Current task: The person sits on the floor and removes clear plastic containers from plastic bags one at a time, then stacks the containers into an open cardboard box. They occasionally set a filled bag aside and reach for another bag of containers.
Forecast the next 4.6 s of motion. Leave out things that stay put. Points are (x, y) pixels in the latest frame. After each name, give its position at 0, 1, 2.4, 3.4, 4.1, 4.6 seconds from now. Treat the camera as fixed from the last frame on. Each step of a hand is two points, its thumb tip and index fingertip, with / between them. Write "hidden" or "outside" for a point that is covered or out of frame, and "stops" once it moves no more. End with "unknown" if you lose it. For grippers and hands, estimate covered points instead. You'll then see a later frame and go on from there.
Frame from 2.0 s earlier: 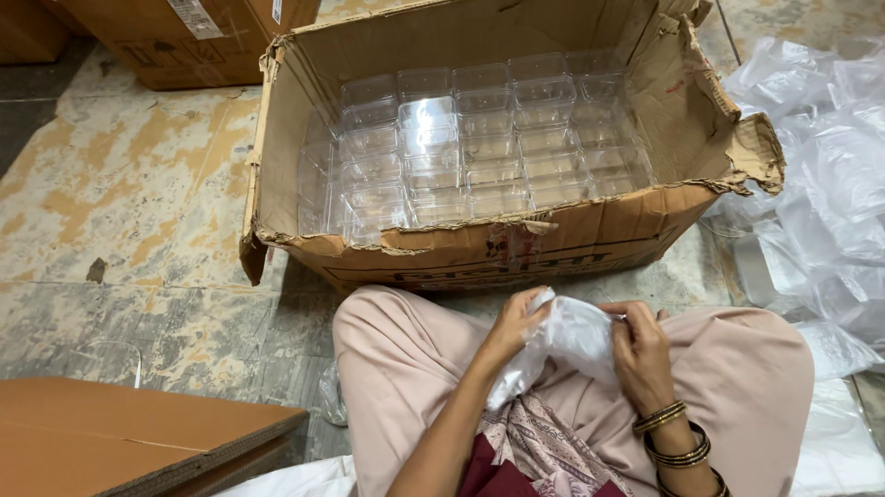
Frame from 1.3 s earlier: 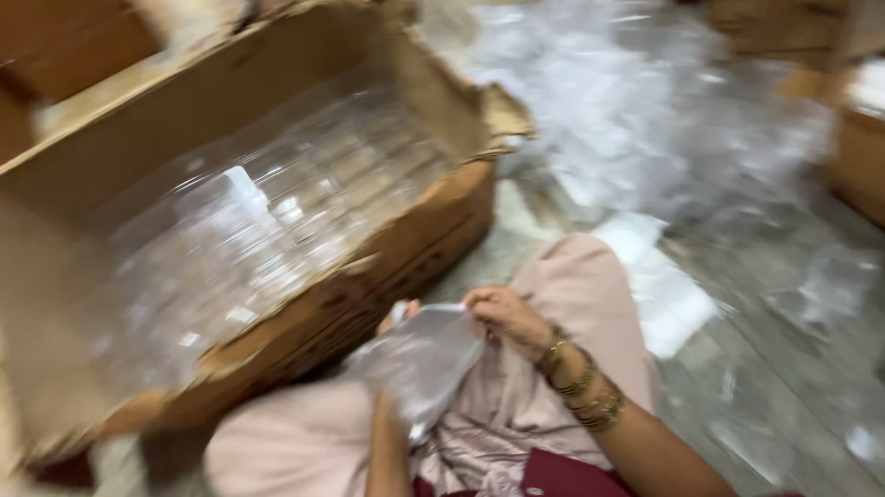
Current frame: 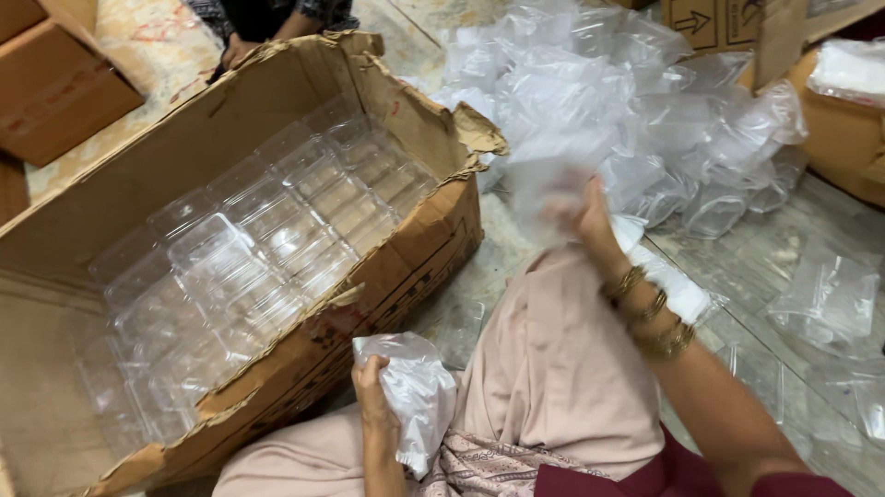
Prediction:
bunch of thin plastic bags: (412, 393) (418, 394) (408, 405) (416, 400) (415, 405) (438, 449)
left hand: (384, 361)/(394, 345) (396, 341)/(399, 339) (407, 348)/(405, 347) (398, 342)/(403, 350) (397, 349)/(403, 349) (429, 379)/(427, 374)
right hand: (591, 186)/(566, 179) (421, 344)/(426, 337) (417, 368)/(413, 339) (415, 344)/(415, 340) (424, 333)/(425, 335) (459, 336)/(439, 309)

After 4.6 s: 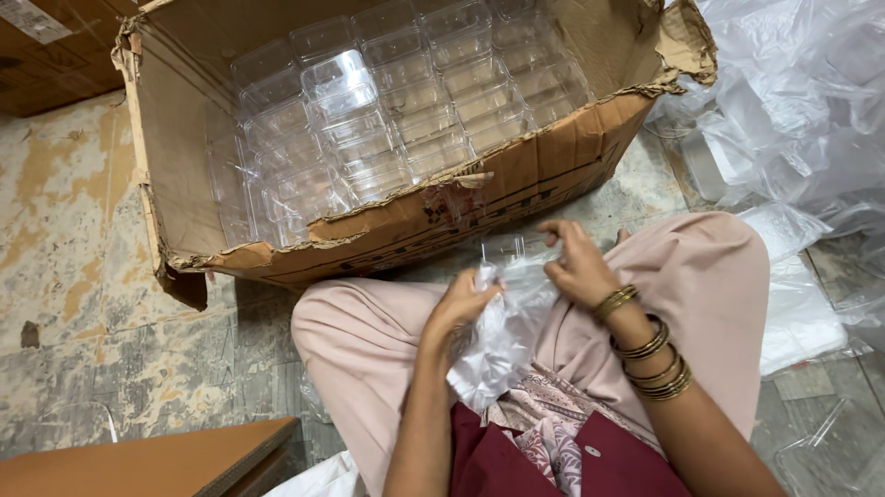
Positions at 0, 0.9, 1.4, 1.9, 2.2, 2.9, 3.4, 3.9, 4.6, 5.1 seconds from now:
torn open cardboard box: (401, 131) (401, 131) (401, 131) (401, 131) (401, 131) (401, 131) (401, 131) (401, 131) (401, 131) (456, 62)
bunch of thin plastic bags: (487, 352) (493, 308) (478, 313) (475, 315) (488, 346) (472, 324) (455, 321) (447, 323) (398, 266) (395, 300)
thin plastic bag: (519, 293) (507, 267) (501, 270) (498, 273) (478, 282) (826, 37) hidden hidden hidden hidden
clear plastic container: (509, 262) (505, 250) (505, 253) (500, 259) (483, 279) (821, 42) hidden hidden hidden hidden
bagged clear container: hidden hidden hidden outside outside outside outside (870, 15) hidden hidden
left hand: (502, 290)/(501, 285) (490, 244)/(483, 231) (499, 258)/(502, 239) (500, 260)/(507, 236) (510, 269)/(521, 245) (467, 256)/(474, 262) (443, 266)/(459, 264) (439, 272)/(453, 264) (389, 219)/(378, 181) (415, 226)/(397, 185)
right hand: (554, 262)/(545, 229) (534, 238)/(524, 218) (539, 235)/(527, 214) (530, 244)/(519, 224) (530, 244)/(526, 249) (859, 49)/(867, 29) outside outside outside outside

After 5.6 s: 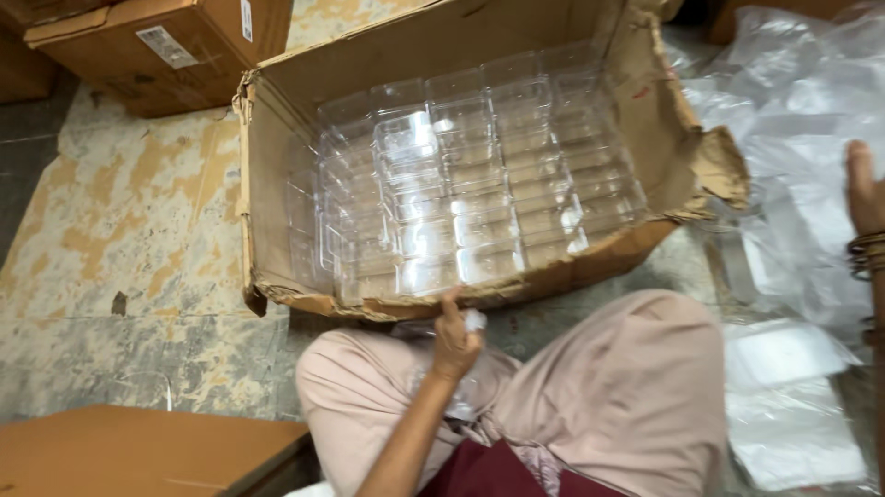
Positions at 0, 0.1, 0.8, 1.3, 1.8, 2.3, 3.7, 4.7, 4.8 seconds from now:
torn open cardboard box: (470, 166) (464, 170) (416, 180) (413, 174) (402, 174) (415, 181) (362, 168) (395, 171) (393, 177)
bunch of thin plastic bags: (456, 366) (461, 364) (435, 343) (440, 344) (430, 347) (411, 336) (387, 301) stops
clear plastic container: hidden hidden hidden hidden hidden hidden (357, 214) (331, 154) (331, 151)
clear plastic container: hidden hidden (399, 145) (409, 149) (409, 149) (428, 266) (508, 314) stops
clear plastic container: hidden hidden hidden hidden (410, 155) (418, 233) hidden hidden hidden
left hand: (468, 327)/(460, 287) (474, 329)/(465, 294) (492, 319)/(484, 284) (492, 322)/(486, 278) (448, 326)/(444, 310) (405, 286)/(424, 265) (421, 286)/(425, 275) stops
right hand: (803, 169)/(821, 143) (732, 158)/(743, 132) (391, 263)/(384, 237) (430, 175)/(420, 130) (425, 184)/(420, 130) (462, 286)/(467, 221) (366, 214)/(351, 184) (362, 181)/(339, 124) (369, 184)/(359, 117)

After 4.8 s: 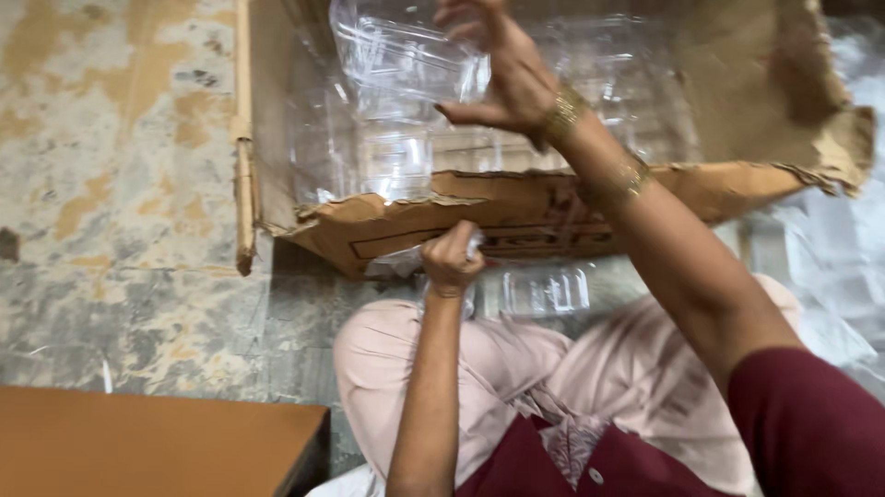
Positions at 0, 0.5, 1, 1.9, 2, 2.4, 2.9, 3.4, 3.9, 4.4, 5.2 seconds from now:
torn open cardboard box: (526, 110) (629, 156) stops
bunch of thin plastic bags: (429, 262) (453, 298) (472, 320) (611, 381) (605, 379) (620, 413) (566, 342) (544, 299) (543, 332) (587, 344) (588, 358)
clear plastic container: (401, 58) (577, 289) (672, 298) (673, 299) (673, 299) (673, 299) (673, 299) (620, 301) (595, 335) outside outside
thin plastic bag: hidden hidden hidden hidden (689, 400) (704, 414) (698, 368) (628, 332) (621, 352) outside outside
left hand: (468, 246)/(474, 232) (465, 280)/(475, 268) (517, 315)/(516, 301) (589, 333)/(590, 347) (593, 337)/(589, 350) (611, 361)/(603, 372) (596, 327)/(609, 312) (584, 261)/(581, 256) (566, 313)/(576, 288) (575, 334)/(594, 288) (598, 304)/(587, 313)
right hand: (442, 114)/(464, 12) (587, 327)/(623, 275) (669, 331)/(738, 272) (661, 342)/(656, 338) (650, 354)/(650, 341) (700, 349)/(678, 363) (719, 318)/(727, 272) (665, 296)/(644, 271) (639, 323)/(625, 314) outside (619, 364)/(625, 328)

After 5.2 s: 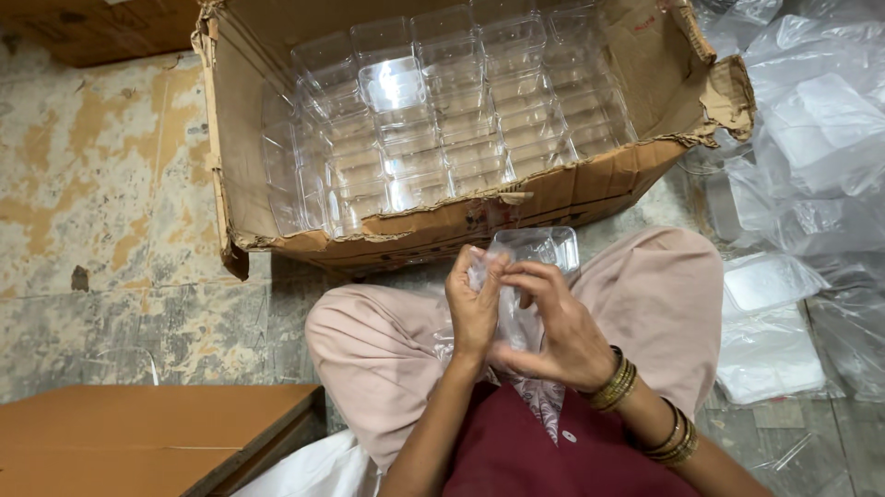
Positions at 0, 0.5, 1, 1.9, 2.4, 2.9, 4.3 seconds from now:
left hand: (500, 259)/(496, 269) (476, 259)/(493, 267) (490, 263)/(486, 281) (500, 273)/(501, 277) stops
right hand: (524, 309)/(527, 277) (529, 295)/(521, 269) (504, 312)/(513, 272) (522, 287)/(519, 282) stops

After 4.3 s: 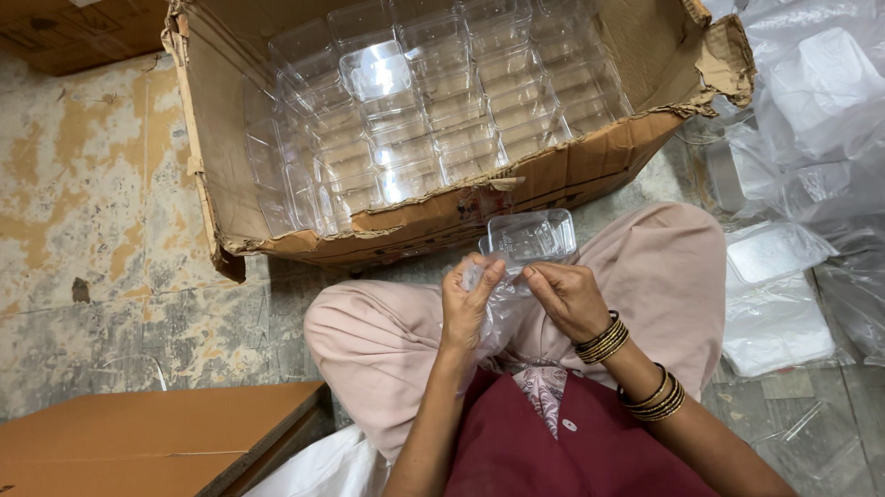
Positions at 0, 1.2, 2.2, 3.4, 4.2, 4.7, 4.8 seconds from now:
bunch of thin plastic bags: (495, 301) (501, 308) (517, 342) (463, 312) (454, 335) (491, 303) (503, 299)
clear plastic container: (531, 235) (531, 235) (531, 235) (536, 244) (499, 297) (872, 74) outside
thin plastic bag: (512, 287) (515, 289) (568, 288) (523, 278) (497, 301) outside outside
left hand: (499, 265)/(495, 270) (502, 266)/(505, 272) (526, 299)/(532, 295) (507, 238)/(515, 221) (503, 278)/(510, 270) (494, 283)/(494, 259) (498, 286)/(501, 255)
right hand: (526, 271)/(521, 271) (527, 267)/(526, 273) (607, 257)/(596, 256) (578, 242)/(568, 220) (564, 284)/(557, 283) outside outside

